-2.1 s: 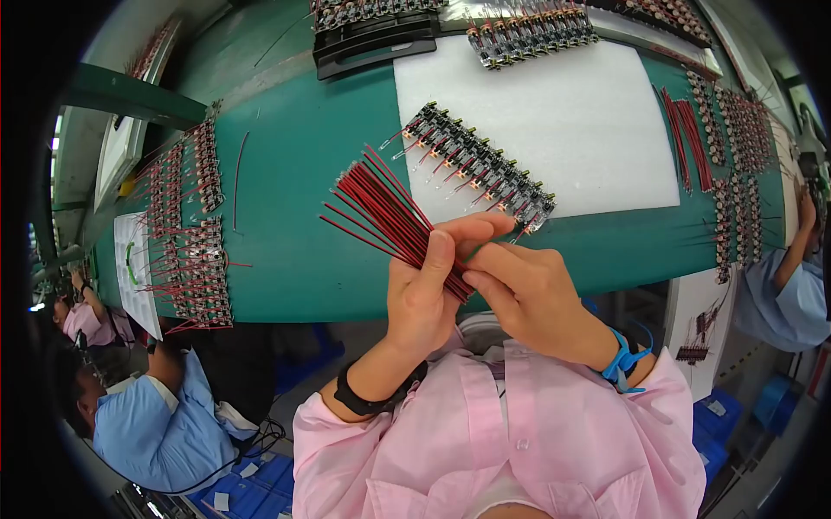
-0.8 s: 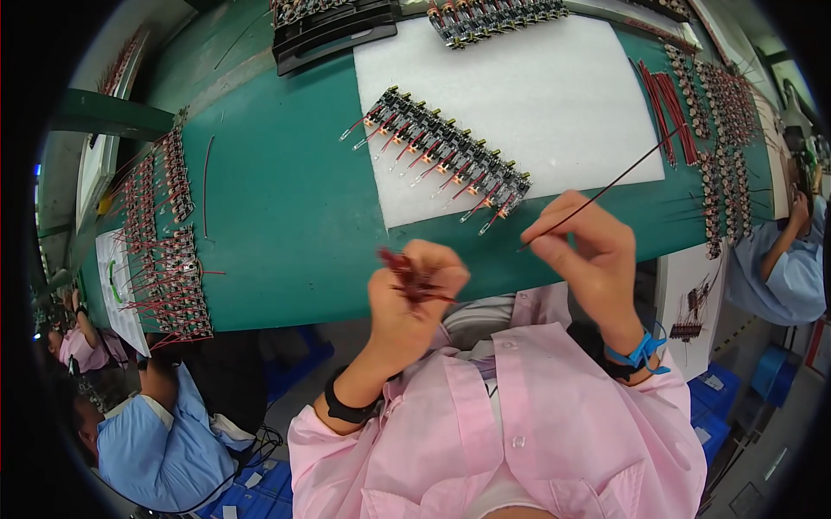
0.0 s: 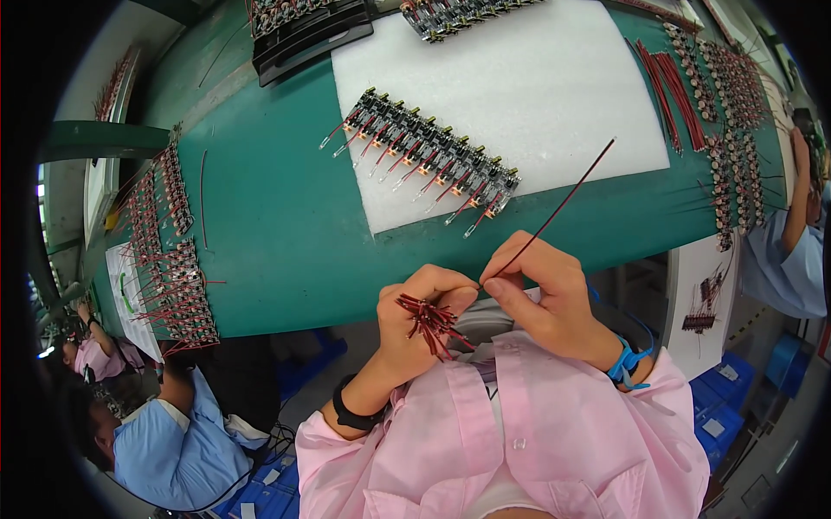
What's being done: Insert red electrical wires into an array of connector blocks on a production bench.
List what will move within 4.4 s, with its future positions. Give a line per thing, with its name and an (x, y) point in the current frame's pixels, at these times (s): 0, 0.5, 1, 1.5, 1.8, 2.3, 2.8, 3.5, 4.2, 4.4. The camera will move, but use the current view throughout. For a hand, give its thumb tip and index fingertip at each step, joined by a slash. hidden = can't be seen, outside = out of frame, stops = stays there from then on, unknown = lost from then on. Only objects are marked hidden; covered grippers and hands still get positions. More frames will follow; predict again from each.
bundle of red wires: (428, 320) (426, 324) (508, 344) (526, 280) (530, 270) (314, 208) (349, 113) (351, 54) (371, 89) (395, 90)
single red wire: (552, 217) (596, 154) (580, 110) (580, 113) (578, 137) (518, 258) (546, 263) stops
single red wire: hidden hidden hidden hidden hidden hidden hidden (411, 64) (467, 32) (456, 32)
left hand: (472, 290)/(465, 286) (462, 267)/(456, 260) (491, 270)/(486, 247) (492, 231)/(484, 205) (496, 229)/(488, 200) (363, 209)/(399, 209) (369, 77)/(437, 66) (396, 79)/(425, 102) (416, 120)/(430, 137) (431, 134)/(439, 146)
right hand: (494, 284)/(493, 278) (548, 202)/(547, 198) (538, 174)/(541, 171) (540, 175)/(546, 173) (542, 179)/(543, 172) (541, 190)/(532, 176) (472, 142)/(469, 136) (437, 124)/(454, 145) (460, 106)/(463, 121) (446, 114)/(452, 127)

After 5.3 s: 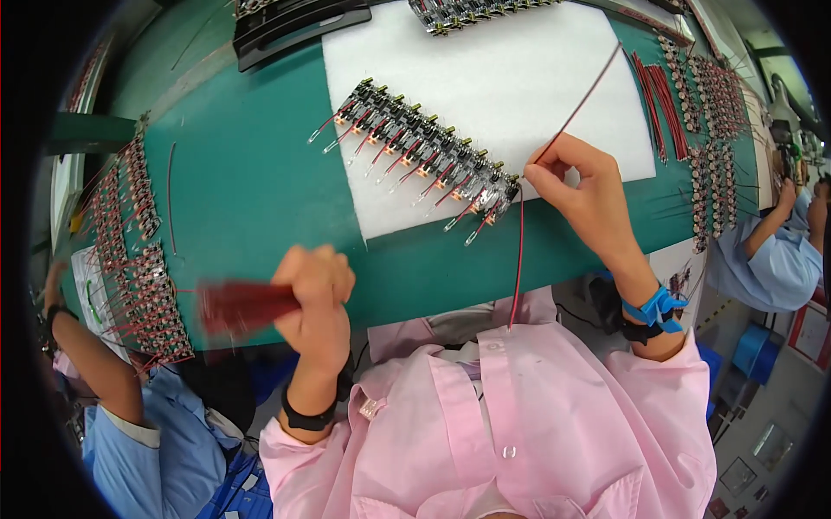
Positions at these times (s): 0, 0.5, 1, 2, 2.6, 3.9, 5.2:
bundle of red wires: (253, 304) (394, 347) (486, 285) (477, 314) (479, 309) (446, 308) hidden
single red wire: (578, 106) (587, 128) (589, 133) (591, 130) (600, 147) (550, 100) (531, 104)
left hand: (318, 265)/(330, 298) (399, 266)/(382, 270) (464, 242)/(453, 194) (474, 244)/(420, 262) (471, 239)/(428, 252) (452, 222)/(424, 244) unknown
right hand: (532, 176)/(538, 173) (526, 178)/(530, 175) (526, 180)/(531, 177) (524, 182)/(534, 183) (528, 176)/(532, 174) (518, 166)/(524, 167) (511, 167)/(522, 168)

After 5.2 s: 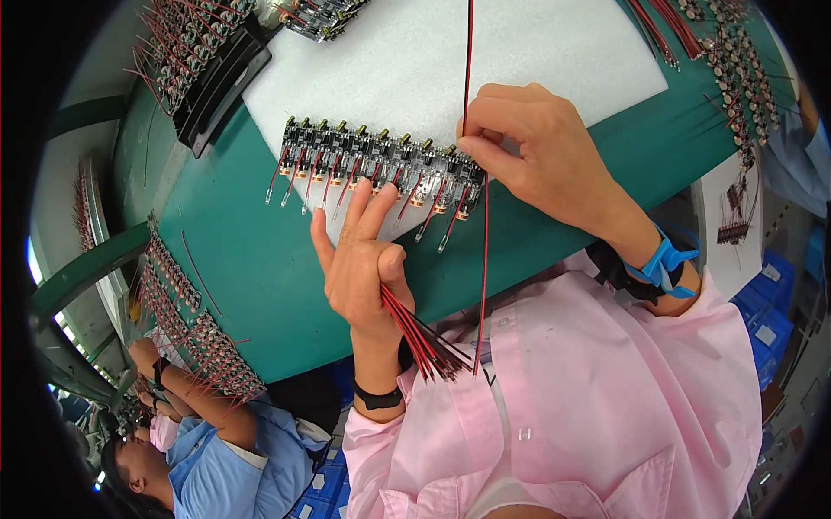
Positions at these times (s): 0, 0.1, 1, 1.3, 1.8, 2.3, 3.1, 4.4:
bundle of red wires: hidden hidden (415, 323) (355, 334) (230, 211) (234, 193) (249, 189) (296, 201)
single red wire: (469, 58) (469, 57) (463, 215) (459, 266) (424, 293) stops
single red wire: hidden hidden hidden hidden hidden (198, 122) (302, 69) (348, 72)
right hand: (471, 143)/(484, 139) (472, 143)/(485, 140) (484, 159)/(486, 155) (501, 163)/(483, 162) (387, 163)/(406, 151) (311, 161)/(339, 167) (329, 164)/(352, 160) (368, 195)/(382, 184)

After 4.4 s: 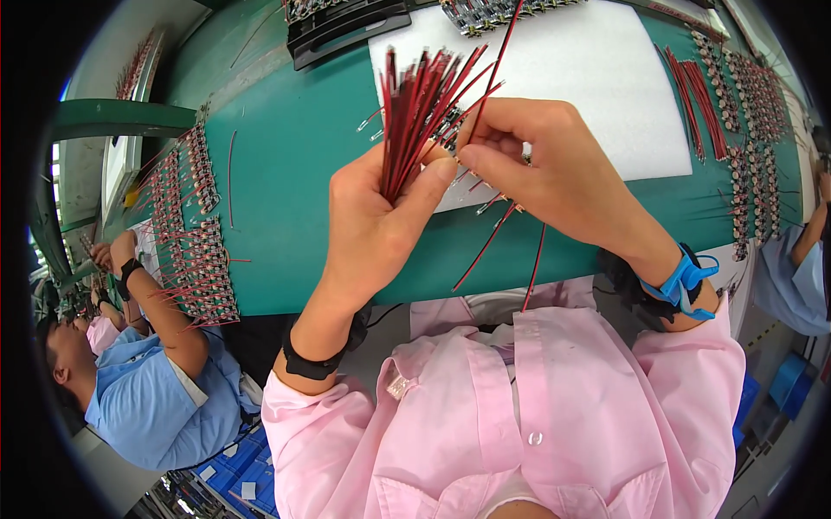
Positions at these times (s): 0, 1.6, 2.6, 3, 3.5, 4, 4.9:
bundle of red wires: (409, 130) (393, 271) (282, 170) (322, 81) (320, 79) (231, 157) (301, 166)
single red wire: (497, 62) (566, 82) (459, 231) stops
single red wire: hidden hidden hidden hidden (340, 33) (426, 7) (362, 66)
left hand: (441, 171)/(431, 180) (407, 212)/(416, 205) (290, 144)/(331, 147) (340, 45)/(408, 35) (335, 43)/(402, 40) (279, 125)/(302, 177) (372, 172)/(387, 182)
right hand: (475, 150)/(484, 149) (535, 148)/(542, 149) (515, 119)/(525, 111) (389, 90)/(407, 97) (405, 96)/(413, 100) (429, 66)/(440, 75) (377, 155)/(400, 158)

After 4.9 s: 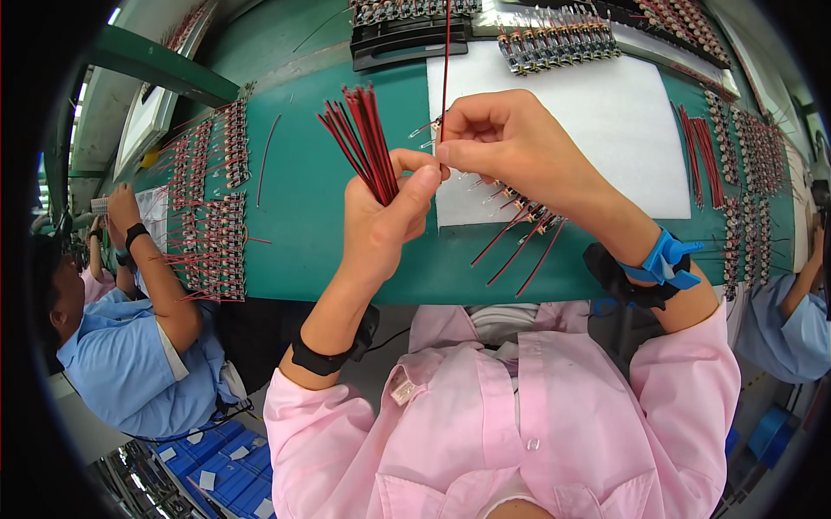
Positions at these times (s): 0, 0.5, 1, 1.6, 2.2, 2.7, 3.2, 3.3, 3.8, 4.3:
bundle of red wires: (366, 149) (370, 168) (463, 192) (447, 87) (451, 92) (444, 145) (437, 151) (437, 153) (439, 150) (430, 126)
strip of connector blocks: (500, 186) (500, 186) (500, 186) (500, 160) (501, 170) (494, 218) (493, 219) (493, 220) (494, 220) (493, 207)
single red wire: (445, 75) (447, 85) (493, 102) (645, 199) (599, 191) (594, 240) (613, 236) (618, 229) (613, 240) (608, 234)
left hand: (434, 168)/(440, 181) (430, 182)/(433, 195) (456, 195)/(450, 183) (443, 107)/(422, 120) (443, 117)/(424, 133) (434, 165)/(424, 166) (427, 172)/(423, 172) (426, 173)/(423, 170) (425, 170)/(418, 170) (424, 157)/(412, 165)
right hand: (442, 154)/(460, 161) (440, 174)/(459, 179) (478, 189)/(483, 186) (602, 244)/(596, 248) (561, 232)/(558, 238) (556, 289)/(554, 293) (574, 289)/(573, 293) (579, 284)/(577, 289) (575, 288)/(570, 293) (573, 278)/(567, 283)

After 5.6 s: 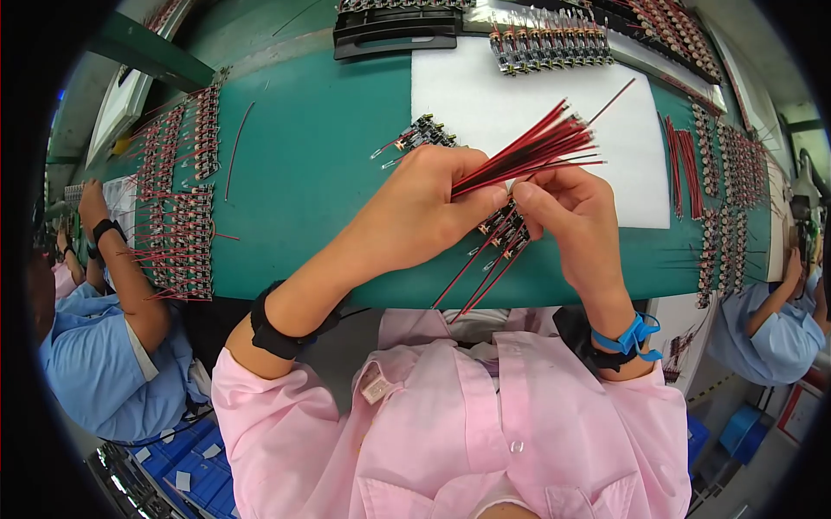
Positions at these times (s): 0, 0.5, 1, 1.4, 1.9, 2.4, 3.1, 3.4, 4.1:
bundle of red wires: (519, 156) (339, 196) (440, 267) (438, 253) (451, 249) (456, 246) (454, 245) (453, 246) (322, 170)
single red wire: (580, 132) (577, 136) (561, 133) (558, 132) (562, 143) (566, 146) (567, 149) (560, 160) (450, 244)
left hand: (500, 194)/(494, 197) (398, 214)/(410, 230) (431, 229)/(438, 206) (423, 236)/(436, 198) (430, 216)/(438, 201) (433, 221)/(440, 198) (433, 219)/(440, 199) (432, 220)/(439, 201) (360, 188)/(394, 200)
right hand: (519, 187)/(515, 191) (533, 188)/(535, 190) (525, 194)/(531, 196) (523, 189)/(532, 191) (528, 189)/(536, 195) (531, 189)/(538, 195) (531, 191)/(538, 195) (529, 194)/(533, 193) (547, 199)/(542, 189)

